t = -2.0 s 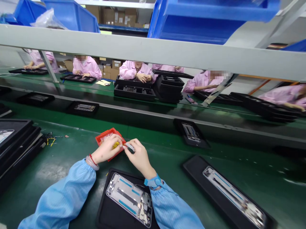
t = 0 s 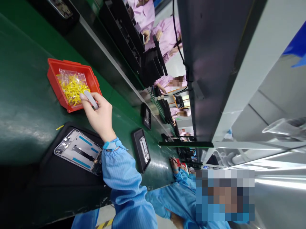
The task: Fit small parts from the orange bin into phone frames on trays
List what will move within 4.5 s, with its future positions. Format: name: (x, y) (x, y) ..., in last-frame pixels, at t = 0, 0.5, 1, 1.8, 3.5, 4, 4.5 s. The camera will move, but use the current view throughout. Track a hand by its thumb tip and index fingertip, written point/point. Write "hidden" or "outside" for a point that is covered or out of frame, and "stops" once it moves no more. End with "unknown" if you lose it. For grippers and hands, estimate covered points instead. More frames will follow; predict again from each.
silver tweezers: (91, 100) (97, 112) (142, 132) (117, 152) hidden hidden hidden
black tray with phone frame: (76, 156) (76, 156) (76, 156) (85, 164) (89, 154) (92, 159) hidden
right hand: (81, 96)/(81, 100) (88, 109)/(87, 113) (151, 126)/(135, 132) (107, 152)/(107, 150) unknown

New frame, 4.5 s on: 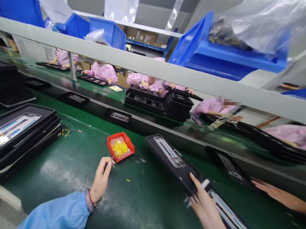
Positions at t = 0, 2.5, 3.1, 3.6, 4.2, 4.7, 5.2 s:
silver tweezers: hidden hidden (186, 200) (170, 202) (168, 200) (169, 200) (176, 205)
black tray with phone frame: (119, 117) hidden (144, 212) stops
left hand: (112, 162)/(113, 166) (118, 165)/(116, 162) (151, 187)/(146, 185) (148, 188)/(143, 186) (149, 191)/(143, 188) (148, 192)/(144, 190) (144, 201)/(147, 205)

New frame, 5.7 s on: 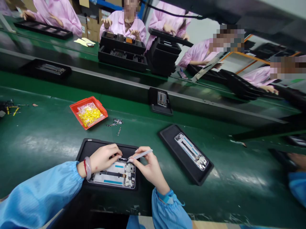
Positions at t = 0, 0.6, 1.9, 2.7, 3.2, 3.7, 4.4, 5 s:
silver tweezers: (141, 155) (139, 156) (138, 160) (139, 157) (137, 158) (136, 159) (137, 164) (139, 164)
left hand: (119, 156)/(123, 159) (122, 163)/(120, 162) (120, 165)/(120, 165) (116, 160)/(118, 163) (114, 159)/(116, 163) (115, 159)/(117, 163) (112, 165)/(116, 166) (108, 163)/(116, 168)
right hand: (131, 158)/(136, 153) (130, 158)/(133, 157) (129, 160)/(130, 164) (129, 158)/(131, 159) (127, 159)/(128, 159) (125, 160)/(125, 159) (126, 164)/(124, 164) (128, 165)/(126, 162)

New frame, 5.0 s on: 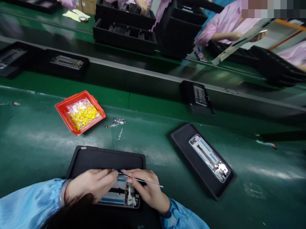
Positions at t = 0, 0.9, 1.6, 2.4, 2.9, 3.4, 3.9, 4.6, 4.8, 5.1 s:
silver tweezers: (142, 181) (143, 179) (143, 181) (144, 182) (142, 190) (152, 182) (146, 185) (146, 183) (146, 183) (144, 185)
left hand: (106, 177)/(116, 178) (109, 177)/(116, 177) (109, 176)/(116, 176) (109, 178)/(116, 177) (110, 176)/(117, 177) (111, 176)/(117, 178) (113, 174)/(116, 178) (113, 177)/(117, 178) (114, 176)/(117, 177) (115, 175)/(117, 175)
right hand: (129, 180)/(126, 178) (130, 179)/(127, 176) (128, 180)/(127, 179) (128, 181)/(126, 179) (126, 183)/(124, 182) (137, 180)/(139, 178) (132, 180)/(130, 182) (132, 181)/(131, 182) (132, 181)/(133, 182) (131, 181)/(130, 183)

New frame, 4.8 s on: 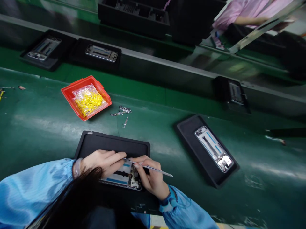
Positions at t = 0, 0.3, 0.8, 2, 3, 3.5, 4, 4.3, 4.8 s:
silver tweezers: (151, 168) (149, 170) (144, 170) (175, 153) (154, 165) (179, 160) (208, 154) (204, 114) (133, 81)
black tray with phone frame: (114, 165) (114, 165) (114, 165) (114, 165) (113, 172) (112, 176) (163, 143) (182, 101) (184, 75)
black tray with phone frame: (99, 54) (99, 54) (99, 54) (99, 54) (99, 54) (99, 54) (99, 54) (99, 54) (113, 49)
left hand: (119, 161)/(121, 162) (121, 160)/(122, 160) (120, 156)/(123, 156) (108, 156)/(121, 155) (116, 149)/(122, 151) (117, 150)/(124, 151) (99, 141)/(107, 135) (105, 141)/(113, 138) (106, 147)/(116, 146)
right hand: (137, 166)/(138, 166) (135, 165)/(135, 167) (132, 166)/(130, 166) (162, 149)/(166, 147) (143, 168)/(149, 168) unknown

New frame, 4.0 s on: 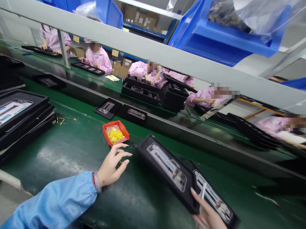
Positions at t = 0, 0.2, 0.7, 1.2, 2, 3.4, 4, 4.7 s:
silver tweezers: (203, 193) (192, 159) (141, 127) (140, 126) outside (142, 146) (143, 140) (143, 141)
black tray with phone frame: (167, 170) (175, 144) (173, 131) stops
black tray with phone frame: (135, 114) (135, 114) (140, 113) (143, 117) (133, 198) (134, 192) stops
left hand: (126, 160)/(131, 157) (126, 163)/(132, 163) (125, 170)/(133, 171) (124, 170)/(131, 171) (120, 153)/(121, 154) (125, 156)/(128, 155) (136, 147)/(136, 144) (131, 143)/(133, 143)
right hand: (188, 184)/(191, 190) (180, 149)/(181, 157) (142, 129)/(144, 125) (141, 128)/(142, 125) (133, 223)/(136, 222) (138, 146)/(138, 150) (140, 140)/(141, 140) (138, 141)/(136, 143)

